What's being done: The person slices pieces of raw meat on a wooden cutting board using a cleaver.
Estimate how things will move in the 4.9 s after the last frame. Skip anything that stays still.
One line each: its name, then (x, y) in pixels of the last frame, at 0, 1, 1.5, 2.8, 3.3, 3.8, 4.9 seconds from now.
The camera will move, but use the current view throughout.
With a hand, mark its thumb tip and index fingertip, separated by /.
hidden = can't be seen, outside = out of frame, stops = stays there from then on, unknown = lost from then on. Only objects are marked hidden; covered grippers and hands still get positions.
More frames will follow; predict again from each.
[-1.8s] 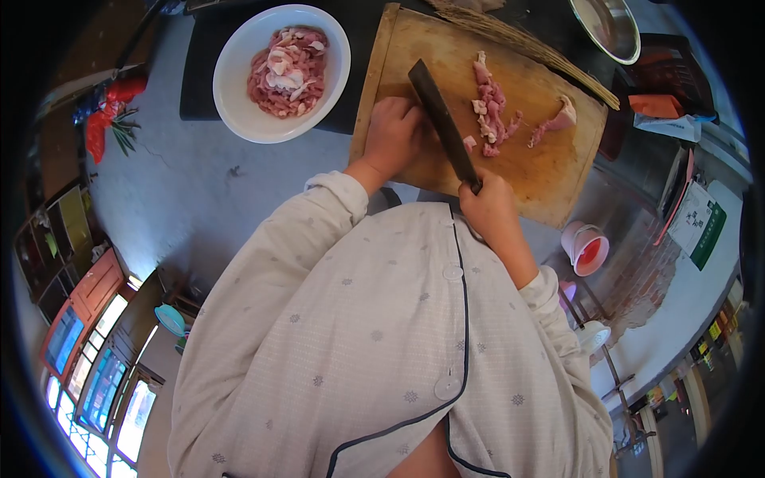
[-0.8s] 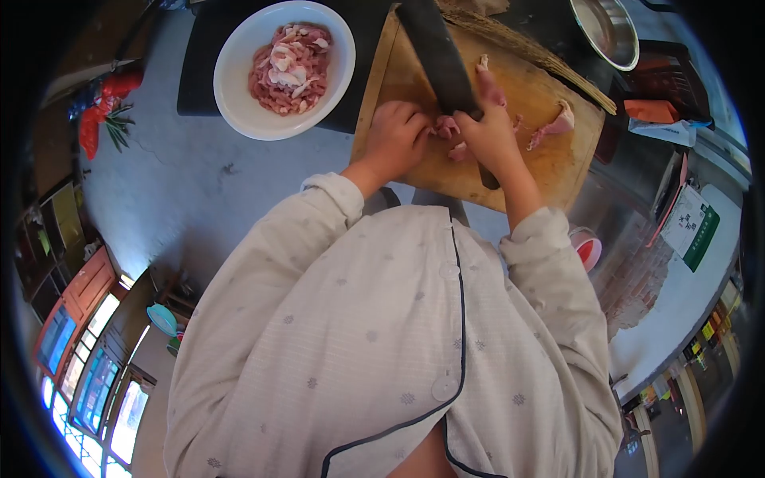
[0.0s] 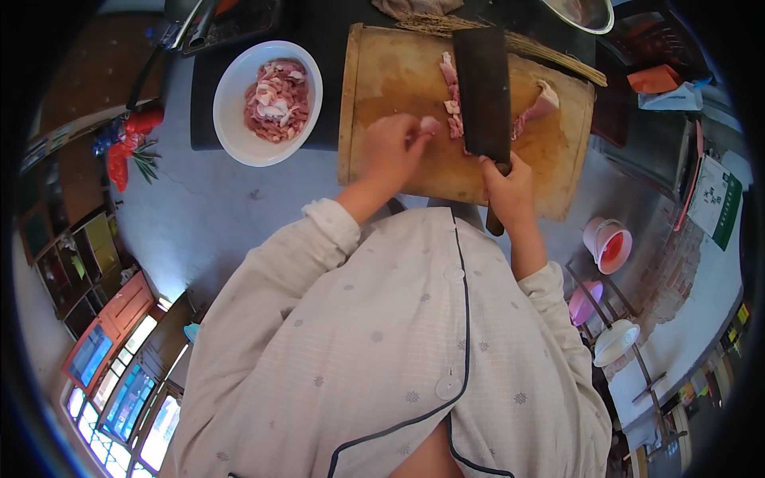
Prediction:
steel cleaver: (485, 110) (468, 119) (421, 133) (385, 104) (449, 102) (514, 146) (390, 116)
small strip of raw meat: (427, 128) (407, 117) (397, 133) (407, 112) (428, 105) hidden hidden
pile of sliced raw meat: (453, 105) (453, 105) (453, 105) (453, 105) (453, 105) (474, 122) (370, 103)
left hand: (424, 136)/(417, 124) (397, 132)/(391, 138) (390, 143)/(388, 139) (394, 148)/(397, 138) (426, 95)/(433, 94) (465, 92)/(463, 77) (383, 100)/(367, 79)
right hand: (482, 159)/(480, 158) (469, 163)/(467, 163) (438, 188)/(441, 182) (409, 156)/(414, 143) (470, 172)/(474, 147) (512, 197)/(518, 187) (384, 169)/(388, 175)

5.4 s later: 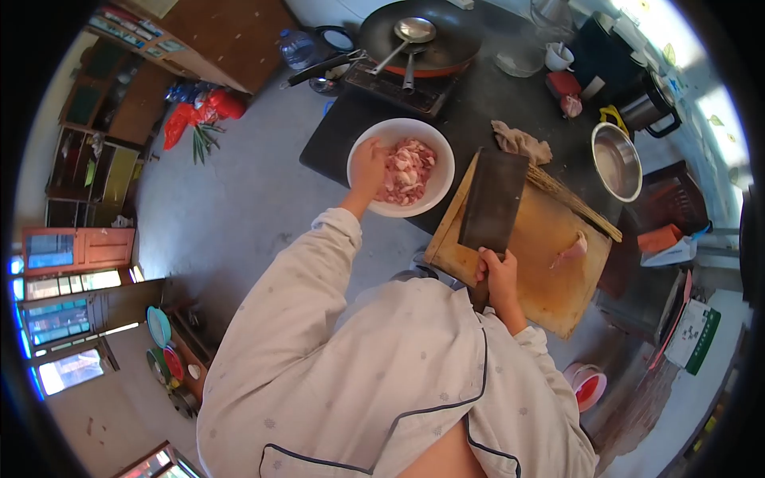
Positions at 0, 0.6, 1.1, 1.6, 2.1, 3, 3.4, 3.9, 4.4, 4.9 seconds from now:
steel cleaver: (491, 213) (605, 292) (612, 298) (568, 257) (555, 257) (566, 266) (569, 269) (562, 266) (530, 260) (507, 222)
tapered piece of raw meat with fatty end: (571, 251) (573, 249) (568, 225) (518, 234) (527, 229) (517, 241) (523, 244) (511, 217) stops
left hand: (379, 146)/(378, 141) (563, 259)/(558, 248) (583, 219)/(580, 220) (521, 257)/(513, 257) (536, 237)/(534, 225) (534, 232)/(538, 223) (542, 236)/(546, 232) (505, 229)/(497, 228) (505, 230)/(501, 223) (497, 237)/(499, 228)
right hand: (482, 248)/(484, 257) (587, 304)/(583, 312) (596, 313)/(592, 320) (564, 290)/(560, 293) (555, 291)/(553, 288) (565, 301)/(565, 293) (566, 304)/(564, 298) (560, 303)/(558, 299) (543, 292)/(542, 281) (522, 256)/(522, 246)

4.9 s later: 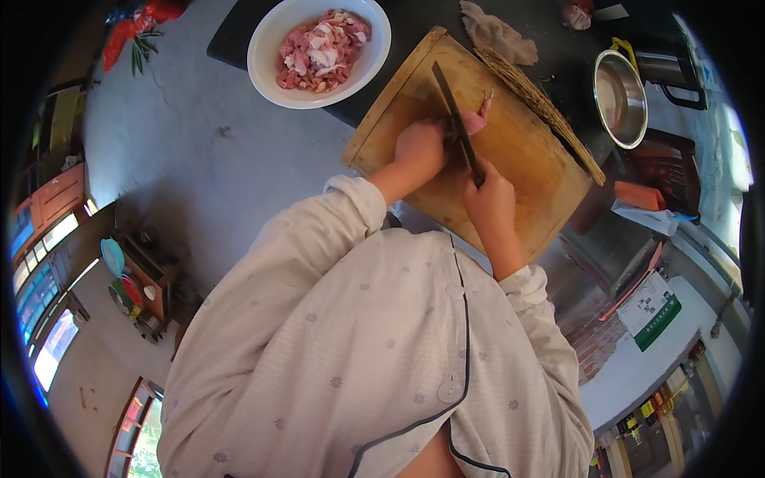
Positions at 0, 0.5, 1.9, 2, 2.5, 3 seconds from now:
steel cleaver: (459, 125) (460, 96) (477, 175) (474, 176) (465, 119) (464, 103)
tapered piece of raw meat with fatty end: (473, 121) (483, 119) (492, 132) (488, 130) stops
left hand: (444, 142)/(449, 130) (450, 148)/(448, 145) (447, 144)/(450, 138) (446, 145)/(449, 138) (449, 145)/(450, 140) (436, 155)/(442, 148)
right hand: (473, 174)/(476, 161) (464, 143)/(467, 137) (473, 223)/(476, 217) (471, 223)/(475, 219) (463, 172)/(467, 165) (460, 146)/(463, 146)

